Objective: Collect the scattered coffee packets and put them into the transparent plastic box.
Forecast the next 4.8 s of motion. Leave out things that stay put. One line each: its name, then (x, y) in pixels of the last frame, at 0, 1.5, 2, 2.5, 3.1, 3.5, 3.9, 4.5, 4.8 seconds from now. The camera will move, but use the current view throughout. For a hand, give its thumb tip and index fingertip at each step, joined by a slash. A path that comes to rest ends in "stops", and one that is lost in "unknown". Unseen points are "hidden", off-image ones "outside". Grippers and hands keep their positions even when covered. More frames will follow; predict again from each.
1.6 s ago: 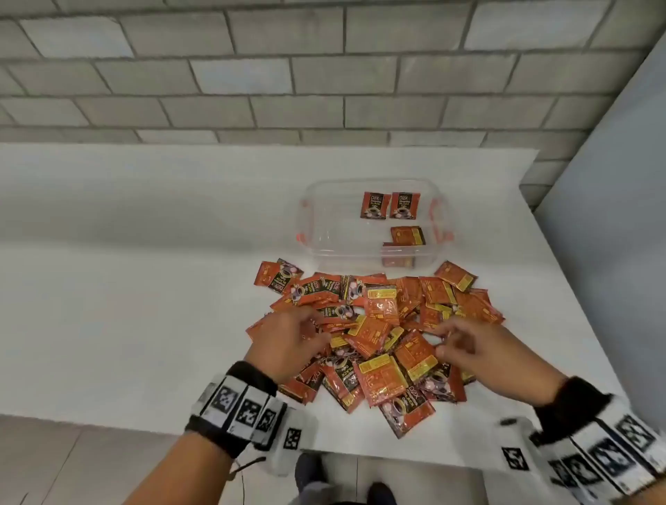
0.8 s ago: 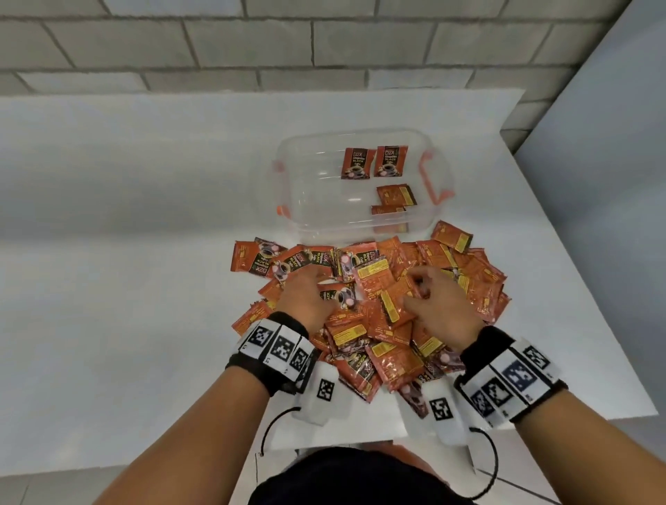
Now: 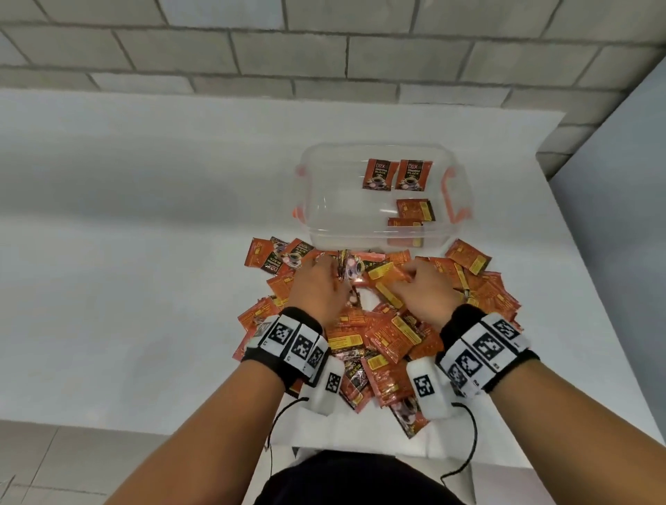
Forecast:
bunch of orange coffee packets: (325, 261) (283, 274) (339, 177) (351, 205) (341, 203) stops
bunch of orange coffee packets: (389, 281) (361, 302) (388, 184) (381, 212) stops
bunch of orange coffee packets: (268, 255) (268, 255) hidden hidden (272, 247) (269, 260) (247, 269) (292, 284) (303, 280)
bunch of orange coffee packets: hidden hidden hidden hidden (296, 252) (297, 264) (299, 264) (336, 262) (334, 284)
left hand: (348, 280)/(335, 263) (289, 286)/(276, 275) (341, 175)/(334, 183) (361, 192)/(346, 188) (272, 247)/(256, 233) (265, 250)/(249, 253) (227, 246)/(240, 248) (289, 261)/(282, 265) (311, 294)/(291, 252)
right hand: (386, 278)/(397, 263) (356, 296)/(365, 278) (394, 179)/(392, 181) (389, 196)/(401, 197) (300, 264)/(295, 252) (302, 268)/(300, 255) (295, 274)/(304, 265) (325, 273)/(334, 244) (324, 300)/(328, 264)

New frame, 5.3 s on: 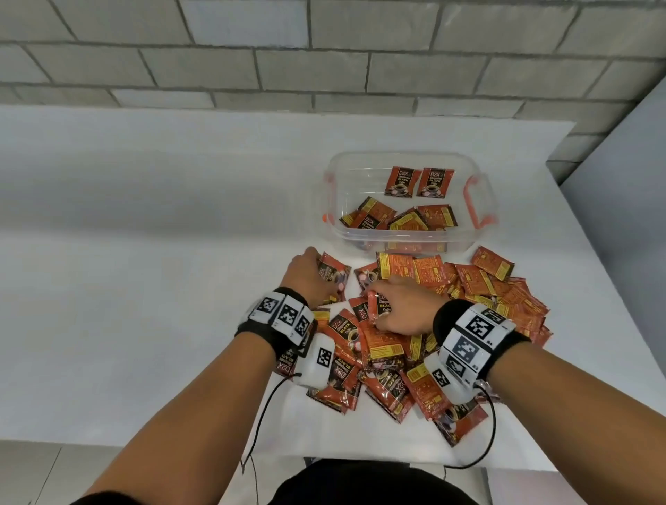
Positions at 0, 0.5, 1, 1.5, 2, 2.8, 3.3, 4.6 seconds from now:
bunch of orange coffee packets: (332, 275) (276, 324) (284, 331) (290, 329) (290, 322) (317, 289) (325, 201) (366, 213)
bunch of orange coffee packets: (378, 304) (369, 315) (370, 311) (377, 305) (382, 298) (380, 306) (394, 262) (411, 216)
bunch of orange coffee packets: hidden hidden hidden hidden hidden hidden (352, 263) (372, 263)
left hand: (340, 285)/(322, 264) (285, 332)/(273, 313) (282, 344)/(277, 326) (295, 356)/(278, 314) (298, 337)/(285, 314) (321, 300)/(313, 280) (336, 211)/(323, 195) (373, 260)/(372, 254)
right hand: (372, 323)/(364, 282) (365, 332)/(349, 298) (368, 331)/(353, 292) (372, 327)/(371, 285) (379, 322)/(382, 280) (378, 328)/(382, 284) (390, 278)/(386, 251) (424, 275)/(413, 258)

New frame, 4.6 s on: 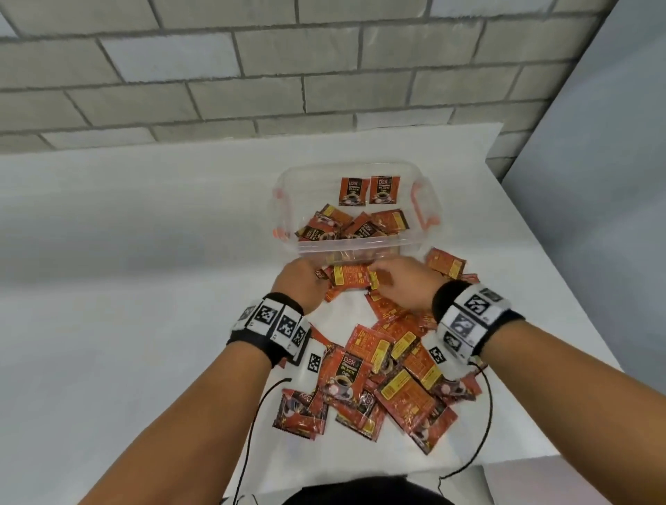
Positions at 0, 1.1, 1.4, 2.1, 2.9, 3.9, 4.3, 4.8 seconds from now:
bunch of orange coffee packets: (327, 279) (334, 284) (346, 284) (373, 282) (411, 288) (311, 199) (333, 213) hidden
bunch of orange coffee packets: (359, 277) (390, 275) (393, 279) (442, 266) (431, 272) (373, 197) (359, 224) (363, 224)
left hand: (327, 276)/(328, 269) (342, 289)/(324, 267) (358, 295)/(323, 266) (386, 298)/(375, 293) (419, 306)/(396, 262) (316, 208)/(307, 199) (326, 228)/(314, 205) (359, 287)/(355, 275)
right hand: (378, 284)/(367, 268) (382, 282)/(397, 254) (389, 289)/(405, 264) (433, 268)/(434, 260) (425, 286)/(445, 271) (376, 197)/(375, 193) (358, 211)/(376, 214) (479, 254)/(486, 245)

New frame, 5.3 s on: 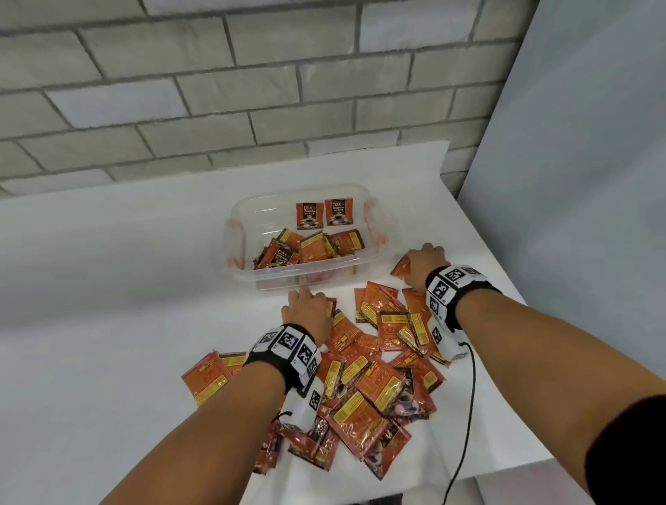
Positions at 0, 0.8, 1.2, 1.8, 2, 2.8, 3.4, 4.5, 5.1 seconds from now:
bunch of orange coffee packets: (329, 307) (322, 312) (338, 325) (340, 329) (335, 323) (383, 299) (261, 234) (275, 252) (275, 252)
bunch of orange coffee packets: (403, 268) (425, 327) (426, 329) (417, 329) (425, 328) (435, 313) (374, 235) (302, 239) (302, 239)
left hand: (329, 317)/(321, 299) (333, 325)/(318, 303) (347, 335)/(335, 308) (349, 339)/(335, 315) (339, 327)/(329, 307) (397, 335)/(392, 307) (264, 219)/(255, 217) (197, 314)/(195, 318) (215, 380)/(191, 355)
right hand: (403, 272)/(410, 257) (426, 345)/(414, 317) (423, 349)/(421, 313) (419, 349)/(423, 316) (424, 349)/(428, 315) (432, 327)/(440, 312) (387, 242)/(384, 245) (297, 284)/(296, 278) (255, 375)/(261, 334)

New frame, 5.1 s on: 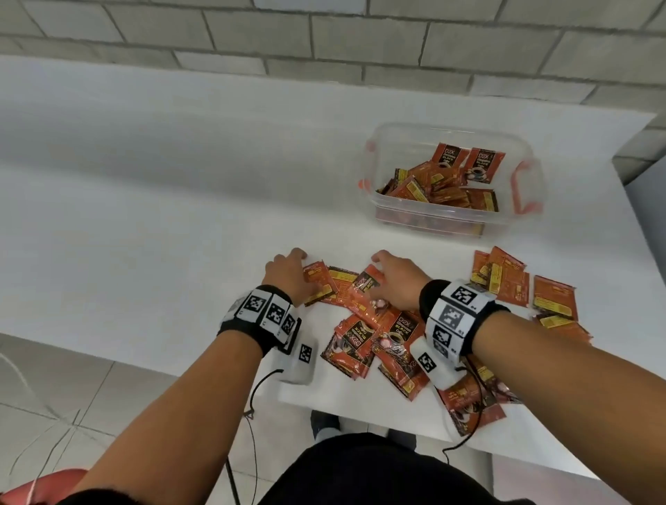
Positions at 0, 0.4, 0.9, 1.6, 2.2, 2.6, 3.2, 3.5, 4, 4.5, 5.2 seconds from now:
bunch of orange coffee packets: (317, 281) (325, 275) (335, 271) (391, 290) (373, 177) (406, 160) (415, 166) (409, 181) (398, 187) stops
bunch of orange coffee packets: (365, 288) (396, 271) (381, 271) (400, 329) (467, 187) (455, 177) (448, 188) (437, 201) (435, 211) stops
bunch of orange coffee packets: (350, 347) (350, 347) (350, 347) (350, 347) (350, 347) (350, 347) (350, 347) (350, 347) (350, 347) (358, 333) (357, 305)
bunch of orange coffee packets: hidden hidden hidden hidden hidden hidden hidden hidden (460, 309) (452, 299) (421, 319)
left hand: (321, 286)/(303, 258) (329, 279)/(327, 259) (335, 280)/(330, 257) (382, 303)/(387, 272) (362, 178)/(363, 168) (400, 148)/(395, 145) (419, 150)/(392, 149) (410, 168)/(394, 175) (387, 275)/(368, 269) (368, 332)/(367, 290) (363, 315)/(360, 294)
right hand: (363, 295)/(372, 261) (391, 268)/(394, 258) (377, 281)/(389, 254) (396, 342)/(404, 306) (478, 186)/(475, 186) (472, 180)/(488, 165) (460, 186)/(471, 177) (457, 205)/(464, 192) (465, 293)/(471, 285) (449, 303)/(464, 277) (419, 321)/(421, 291)

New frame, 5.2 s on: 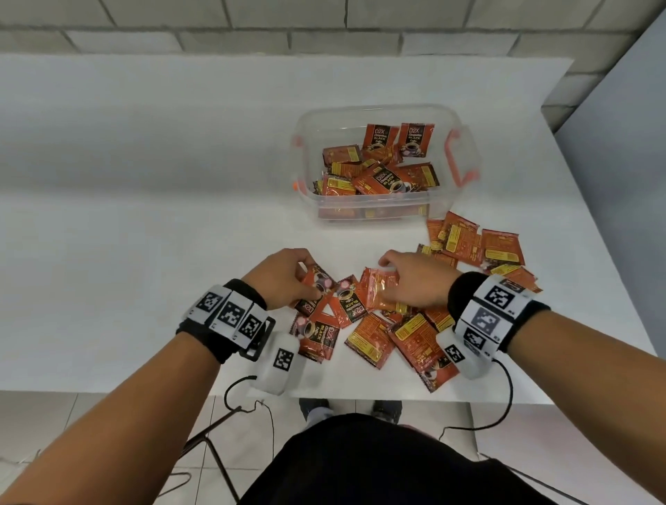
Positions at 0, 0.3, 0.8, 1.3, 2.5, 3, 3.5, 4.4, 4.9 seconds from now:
bunch of orange coffee packets: (315, 286) (313, 303) (304, 307) (313, 316) (358, 300) (360, 297) (344, 273) (359, 165) (345, 145)
bunch of orange coffee packets: (380, 288) (381, 286) (379, 249) (354, 260) (419, 290) (420, 316) (429, 300) (385, 137) (390, 130)
left hand: (322, 295)/(317, 275) (318, 313)/(314, 289) (312, 325)/(310, 284) (318, 329)/(308, 290) (359, 318)/(346, 281) (364, 316)/(347, 276) (353, 288)/(335, 259) (375, 166)/(343, 128) (402, 188)/(394, 184)
right hand: (378, 292)/(378, 262) (378, 292)/(381, 269) (374, 256)/(370, 229) (354, 269)/(357, 242) (418, 304)/(416, 288) (425, 332)/(399, 278) (429, 318)/(421, 295) (386, 144)/(396, 150) (482, 165)/(480, 161)

